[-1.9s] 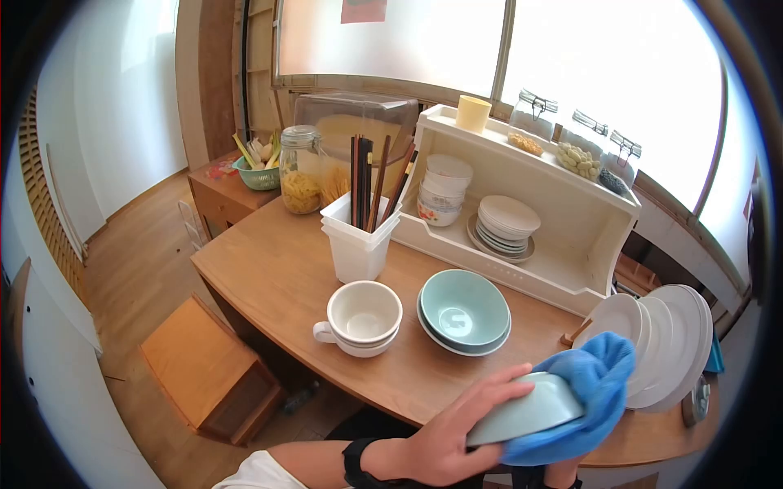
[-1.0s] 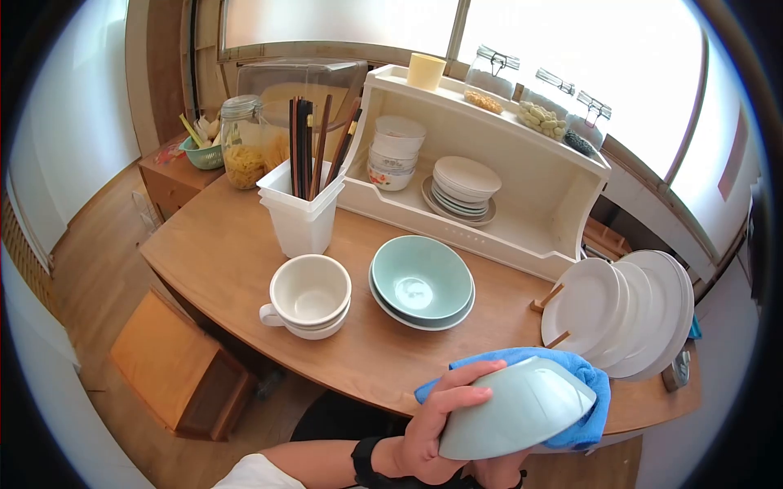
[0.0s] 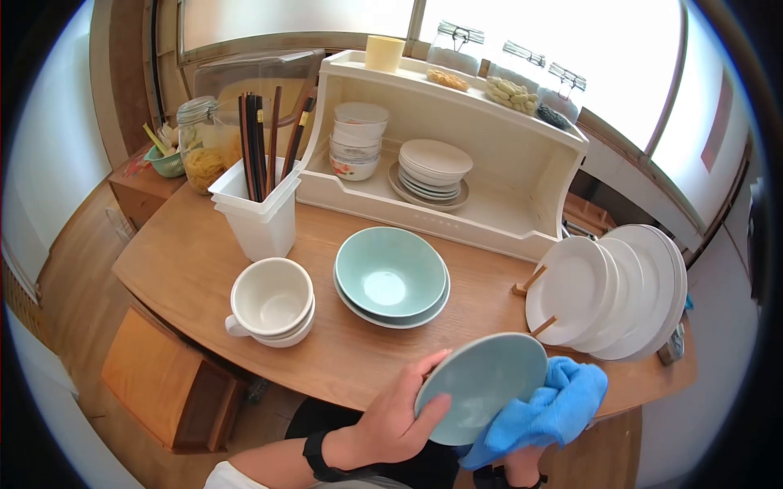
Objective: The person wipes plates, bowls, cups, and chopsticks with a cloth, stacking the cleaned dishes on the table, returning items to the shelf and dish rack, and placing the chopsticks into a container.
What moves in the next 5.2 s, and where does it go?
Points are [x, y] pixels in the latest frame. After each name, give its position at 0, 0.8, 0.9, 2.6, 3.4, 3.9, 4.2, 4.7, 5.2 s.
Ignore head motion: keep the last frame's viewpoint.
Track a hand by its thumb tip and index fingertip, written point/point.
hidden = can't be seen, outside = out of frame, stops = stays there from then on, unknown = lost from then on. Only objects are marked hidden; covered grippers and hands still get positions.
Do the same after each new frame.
light teal bowl: [482, 385] [484, 359] [485, 359] hidden [482, 346] stops
light teal bowl: [390, 271] [390, 271] [390, 271] hidden [512, 456] [450, 416] [448, 412] [445, 429] [457, 441]
blue cloth: [547, 410] [559, 398] [566, 410] hidden [613, 415] [570, 446] [491, 452] [478, 474] [498, 488]
left hand: [441, 396]/[441, 353] [445, 348]/[419, 362] [448, 351]/[419, 362] unknown
right hand: [518, 392]/[540, 379] [529, 408]/[548, 386] [527, 422]/[545, 401] unknown

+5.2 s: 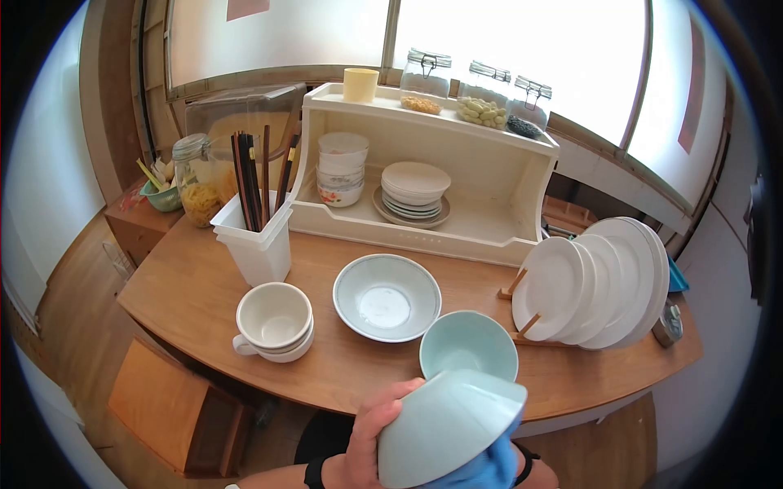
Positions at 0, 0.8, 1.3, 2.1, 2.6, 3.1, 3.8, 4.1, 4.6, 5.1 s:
light teal bowl: [448, 425] [459, 440] [462, 439] [447, 445] [444, 443] [463, 347] [486, 344] [482, 351] [477, 357] [474, 362]
blue cloth: [489, 465] [550, 419] [552, 399] [511, 390] [528, 430] [483, 458] [515, 456] [509, 457] [501, 460] [495, 462]
left hand: outside/[391, 394] outside/[413, 413] [422, 482]/[405, 407] [388, 488]/[403, 411] [401, 467]/[399, 407] [407, 327]/[413, 313] [460, 313]/[441, 308] [459, 321]/[440, 313] [453, 325]/[444, 305] [450, 334]/[442, 315]
right hand: [424, 450]/[409, 397] [461, 442]/[500, 391] [474, 406]/[485, 389] [400, 420]/[402, 409] [436, 449]/[439, 436] [451, 470]/[450, 464] [491, 475]/[490, 477] [486, 477]/[488, 479] [475, 478]/[480, 479] [469, 482]/[474, 479]

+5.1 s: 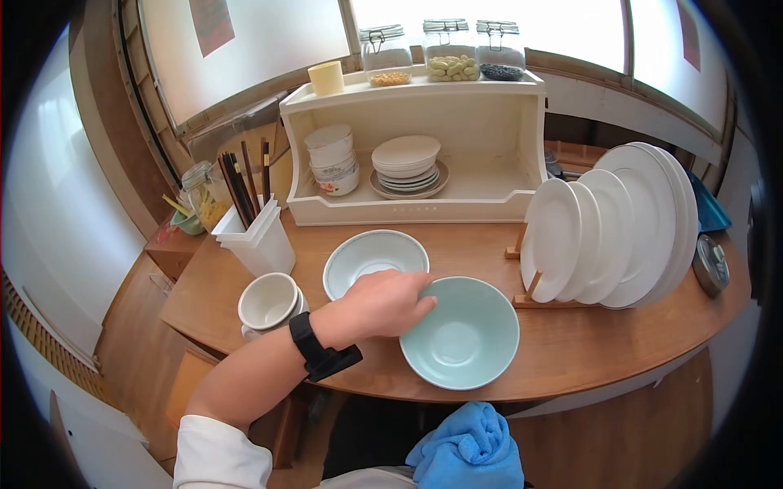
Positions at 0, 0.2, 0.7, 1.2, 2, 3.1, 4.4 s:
shallow white bowl: [374, 259] [374, 259] [377, 270] [379, 253] [389, 223] [351, 199] [304, 225]
blue cloth: [467, 449] [469, 447] [480, 451] [488, 462] [491, 329] [375, 243] [454, 181]
left hand: [430, 303]/[426, 283] [408, 291]/[401, 280] [356, 290]/[366, 297] [361, 288]/[367, 276] [350, 249]/[364, 238] [323, 245]/[343, 236] [239, 255]/[248, 211]
right hand: [434, 468]/[438, 465] [437, 466]/[442, 462] [449, 466]/[454, 463] [461, 472]/[464, 477] [421, 328]/[420, 286] [359, 251]/[347, 231] [452, 210]/[442, 158]

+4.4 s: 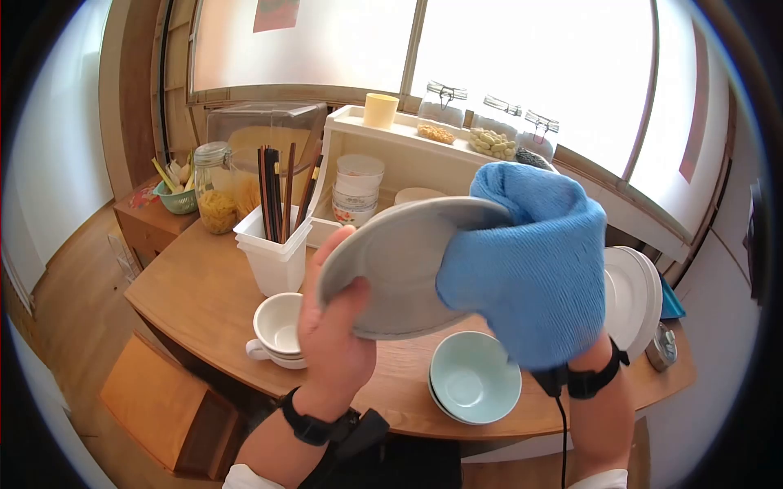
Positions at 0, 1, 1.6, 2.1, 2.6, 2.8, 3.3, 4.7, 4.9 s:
light teal bowl: [437, 399] [437, 399] [437, 399] [437, 399] [437, 399] hidden hidden [454, 418] [445, 405]
shallow white bowl: [407, 268] [445, 466] [451, 476] [394, 332] [402, 297] [401, 299] [402, 303] [402, 347] [402, 347]
blue cloth: [533, 263] [508, 488] [542, 450] [476, 482] [526, 483] [521, 482] [524, 480] [532, 412] [531, 424]
left hand: [351, 284]/[348, 235] outside outside [314, 363]/[342, 326] [371, 289]/[385, 283] [372, 292]/[384, 287] [378, 297]/[385, 293] [452, 378]/[447, 357] [448, 384]/[433, 354]
right hand: [522, 283]/[531, 245] [456, 461]/[463, 432] [429, 472]/[433, 443] outside/[461, 484] outside [512, 488]/[520, 488] [518, 468]/[528, 464] [546, 404]/[532, 392] [547, 421]/[544, 397]

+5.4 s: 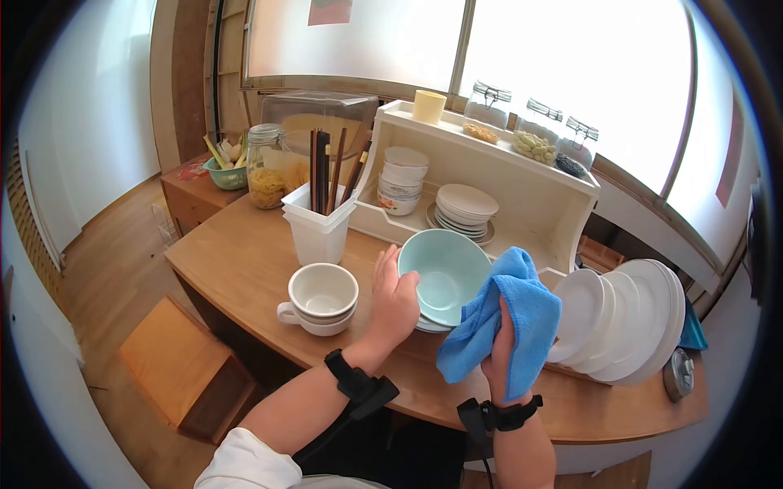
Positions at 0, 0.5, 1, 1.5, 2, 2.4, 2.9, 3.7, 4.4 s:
light teal bowl: [441, 354] [425, 322] stops
blue cloth: [508, 318] [490, 315] [483, 319] [512, 321] [534, 319] [531, 323] [525, 324] [522, 326] [518, 326]
white cup with handle: [322, 325] [322, 325] [322, 325] [322, 325] [316, 323] [322, 323] [346, 343] [373, 334] [373, 334]
small cream bowl: [323, 291] [323, 291] [323, 291] [323, 291] [320, 291] [324, 292] [347, 313] [366, 317] [286, 292]
left hand: [411, 272]/[403, 250] [401, 279]/[394, 268] [405, 280]/[404, 266] [395, 382]/[388, 333] [289, 312]/[290, 296] [297, 316]/[295, 318] [317, 332]/[315, 329] [352, 304]/[351, 302] [265, 286]/[270, 287]
right hand: [506, 298]/[505, 284] [470, 307]/[485, 286] [468, 310]/[483, 289] [504, 301]/[518, 286] [519, 299]/[524, 287] [512, 301]/[514, 296] [503, 306]/[505, 300] [504, 308]/[505, 306] [495, 312]/[495, 314]

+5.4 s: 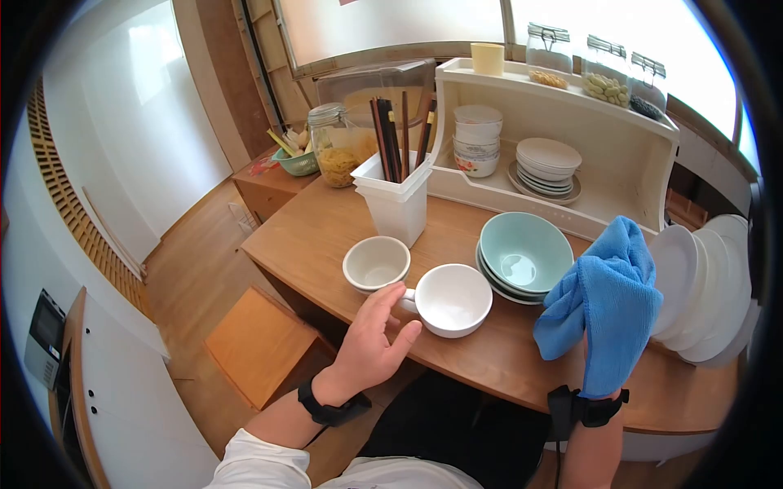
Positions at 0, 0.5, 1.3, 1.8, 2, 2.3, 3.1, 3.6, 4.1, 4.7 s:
blue cloth: [606, 303] [534, 341] [509, 406] [540, 428] [561, 415] [562, 438] [541, 437] [532, 437] [547, 399] [550, 396]
white cup with handle: [451, 300] [455, 308] [469, 362] [495, 389] [514, 375] [536, 399] [511, 397] [488, 406] [436, 327] [425, 305]
left hand: [417, 328]/[405, 289] [429, 341]/[420, 327] [449, 437]/[423, 417] [464, 459]/[447, 441] [476, 440]/[455, 426] [486, 458]/[465, 442] [493, 455]/[472, 440] [491, 447]/[472, 427] [435, 349]/[411, 343] [407, 334]/[394, 331]
right hand: [597, 270]/[601, 249] [490, 341]/[512, 293] [453, 431]/[449, 372] [476, 454]/[469, 430] [520, 445]/[517, 414] [516, 453]/[512, 429] [473, 445]/[464, 404] [457, 424]/[449, 397] [496, 379]/[500, 356] [546, 363]/[553, 353]

